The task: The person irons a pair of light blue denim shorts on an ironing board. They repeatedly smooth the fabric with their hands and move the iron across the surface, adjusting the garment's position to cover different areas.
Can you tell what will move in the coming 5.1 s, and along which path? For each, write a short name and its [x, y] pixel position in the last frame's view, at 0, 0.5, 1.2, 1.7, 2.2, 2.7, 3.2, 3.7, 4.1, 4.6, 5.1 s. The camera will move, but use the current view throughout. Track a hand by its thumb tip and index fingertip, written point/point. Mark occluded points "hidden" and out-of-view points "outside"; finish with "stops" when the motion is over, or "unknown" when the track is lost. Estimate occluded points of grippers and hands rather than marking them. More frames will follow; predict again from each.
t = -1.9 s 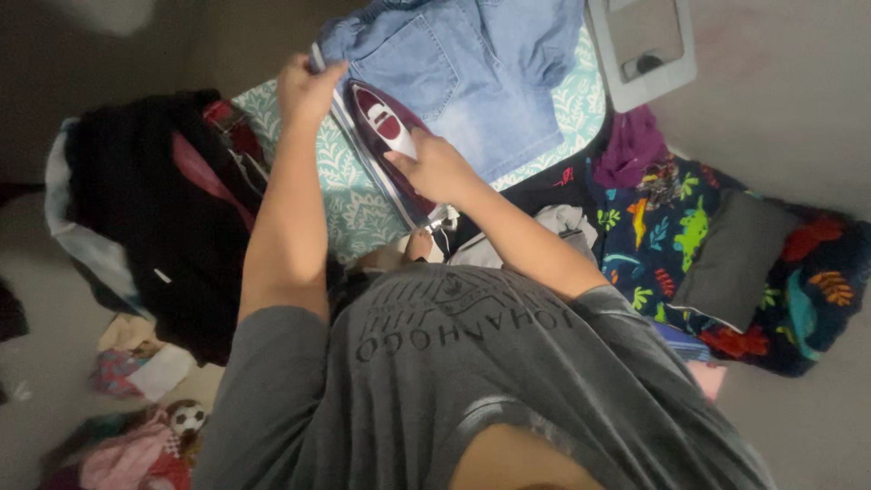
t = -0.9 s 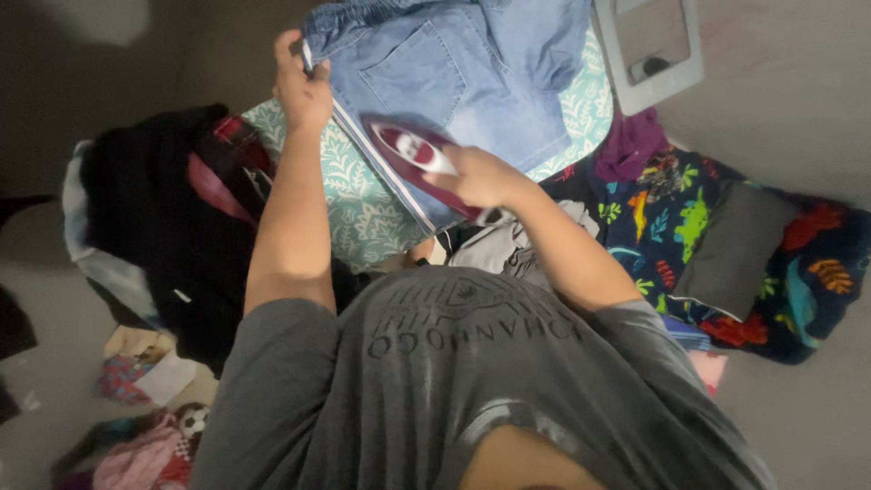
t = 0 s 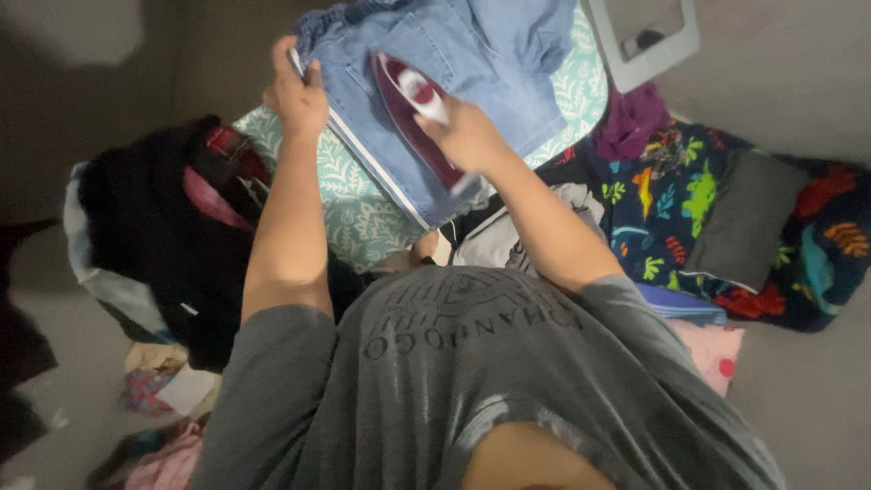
maroon and white steam iron: [423, 114] [461, 116] [472, 93] [450, 128] [425, 133] [460, 114] [437, 144] [444, 170] [535, 133] [719, 63] [710, 30]
left hand: [317, 65]/[291, 41] [355, 80]/[300, 41] [357, 77]/[305, 39] [358, 79]/[309, 43] [335, 64]/[305, 43] [328, 68]/[306, 45] [331, 68]/[310, 48] [321, 67]/[300, 43] [354, 84]/[329, 46] [454, 115]/[423, 68] [457, 122]/[428, 70]
right hand: [420, 121]/[433, 103] [453, 115]/[466, 109] [461, 99]/[473, 113] [444, 137]/[463, 134] [414, 146]/[425, 134] [446, 121]/[458, 115] [421, 154]/[433, 150] [426, 181]/[445, 171] [520, 134]/[522, 130] [689, 63]/[701, 46] [683, 19]/[694, 18]

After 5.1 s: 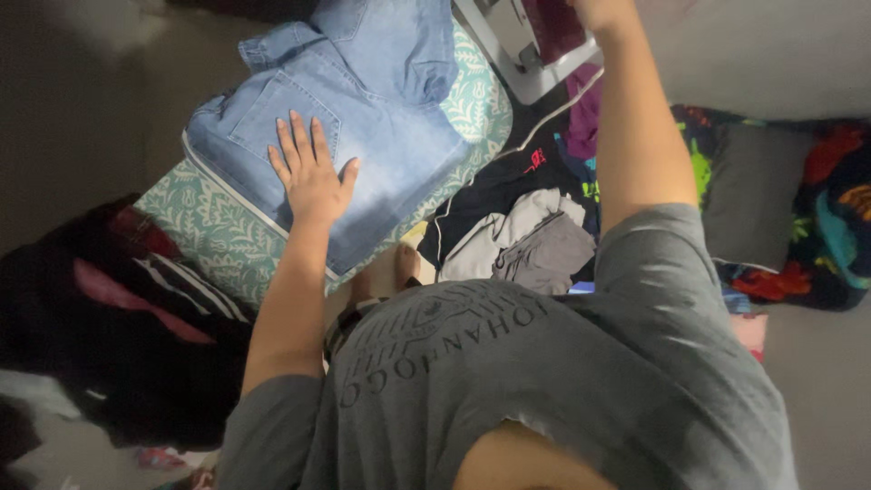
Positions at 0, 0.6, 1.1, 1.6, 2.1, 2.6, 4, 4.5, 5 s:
maroon and white steam iron: [555, 23] [548, 23] [533, 38] [533, 38] [533, 38] [533, 38] [533, 38] [529, 36] [517, 89]
light blue denim shorts: [340, 129] [340, 129] [332, 124] [323, 131] [269, 101] [365, 150] [351, 122] stops
left hand: [357, 163]/[312, 121] [323, 164]/[301, 140] [267, 194]/[222, 194] [199, 155]/[212, 160] [107, 146]/[131, 141] [357, 285]/[355, 286] [396, 180]/[386, 136] [397, 181]/[380, 135] [298, 148]/[286, 116]
right hand: [561, 1]/outside [558, 7]/outside [513, 7]/outside [390, 91]/[400, 88] [420, 8]/outside [470, 131]/[487, 121] [445, 90]/[470, 97] [535, 36]/[546, 27] [545, 78]/[539, 72]

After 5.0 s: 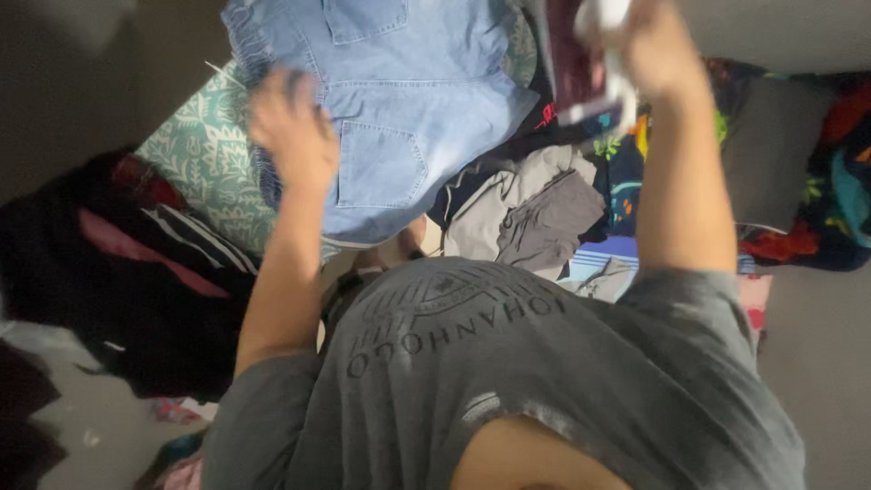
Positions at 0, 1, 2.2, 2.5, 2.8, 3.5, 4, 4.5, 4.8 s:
maroon and white steam iron: [582, 54] [408, 136] [408, 137] [431, 156] [377, 143] [446, 132] [419, 151] [394, 188] [363, 202]
light blue denim shorts: [384, 93] [384, 93] [384, 93] [384, 93] [384, 93] [384, 93] [396, 96] [396, 101] [366, 100]
left hand: [319, 114]/[307, 78] [311, 111]/[284, 93] [268, 100]/[257, 89] [274, 100]/[265, 90] [294, 108]/[270, 82] [306, 132]/[281, 119] [306, 152]/[302, 157] [315, 154]/[307, 159] [306, 149]/[302, 157]
right hand: [599, 41]/[592, 33] [428, 138]/[426, 109] [426, 134]/[432, 117] [449, 162]/[453, 144] [402, 150]/[402, 131] [462, 131]/[469, 109] [442, 143]/[440, 124] [403, 173]/[408, 169] [362, 190]/[365, 194]

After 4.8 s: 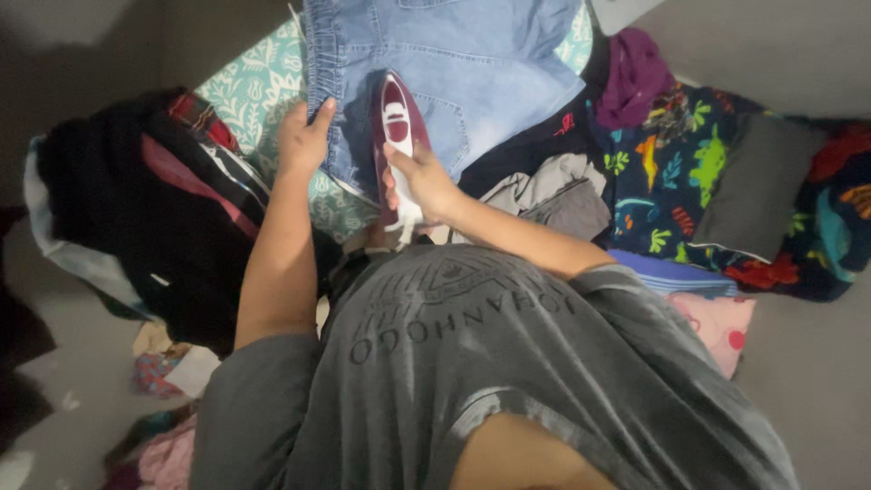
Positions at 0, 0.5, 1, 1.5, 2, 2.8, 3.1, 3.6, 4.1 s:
maroon and white steam iron: [400, 150] [390, 166] [387, 149] [367, 133] [370, 153] [396, 136] [422, 154] [455, 164] [626, 69]
left hand: [331, 102]/[324, 111] [327, 102]/[321, 107] [316, 90]/[315, 94] [287, 41]/[282, 40] [293, 38]/[287, 36] [287, 34]/[289, 41] [290, 40]/[290, 46] [293, 40]/[290, 45] [437, 86]/[428, 40]
right hand: [386, 149]/[387, 155] [379, 164]/[379, 169] [380, 148]/[383, 159] [358, 132]/[364, 147] [361, 158]/[373, 170] [389, 136]/[394, 150] [417, 154]/[419, 159] [457, 175]/[456, 178] [626, 81]/[649, 51]

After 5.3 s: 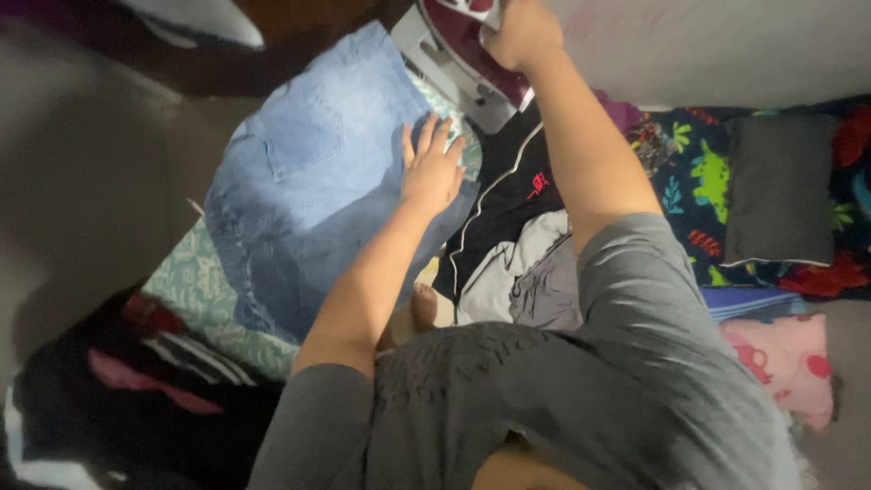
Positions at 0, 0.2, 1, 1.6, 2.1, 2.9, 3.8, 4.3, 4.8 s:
maroon and white steam iron: [476, 38] [520, 65] stops
light blue denim shorts: [327, 184] [327, 184] [346, 199] [318, 203] [271, 235] [294, 258] [284, 255] [283, 240] [290, 251]
left hand: [460, 172]/[463, 142] [456, 211]/[467, 188] [382, 301]/[407, 298] [240, 296]/[238, 297] [199, 277]/[189, 276] [329, 299]/[329, 305] [324, 300]/[321, 305] [325, 306]/[315, 300] [331, 306]/[321, 315]
right hand: [485, 33]/[501, 11] [456, 87]/[465, 45] [423, 122]/[434, 93] [422, 116]/[417, 109] [382, 270]/[387, 271] [370, 314]/[366, 296] [411, 201]/[414, 175] [425, 168]/[401, 150] [436, 163]/[417, 150]

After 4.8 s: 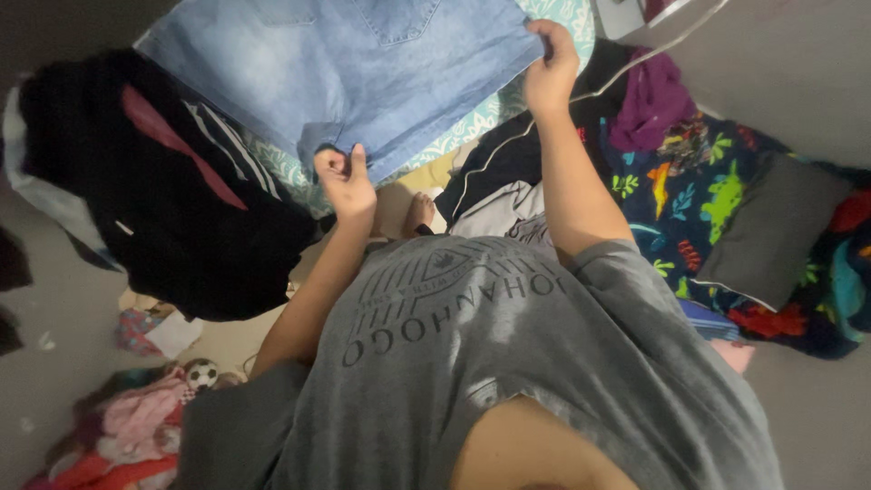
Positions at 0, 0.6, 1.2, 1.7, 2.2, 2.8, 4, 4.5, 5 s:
light blue denim shorts: [347, 65] [345, 57] [347, 67] [338, 63] outside [413, 49] [396, 57] [397, 41] [397, 41]
left hand: [358, 147]/[344, 151] [337, 130]/[332, 123] [371, 161]/[358, 138] [361, 161]/[334, 111] outside [381, 160]/[369, 100] [376, 153]/[371, 122] [417, 148]/[427, 113] [481, 132]/[486, 81]
right hand: [537, 55]/[530, 28] [538, 41]/[530, 10] [533, 63]/[514, 40] [517, 55]/[503, 39] unknown

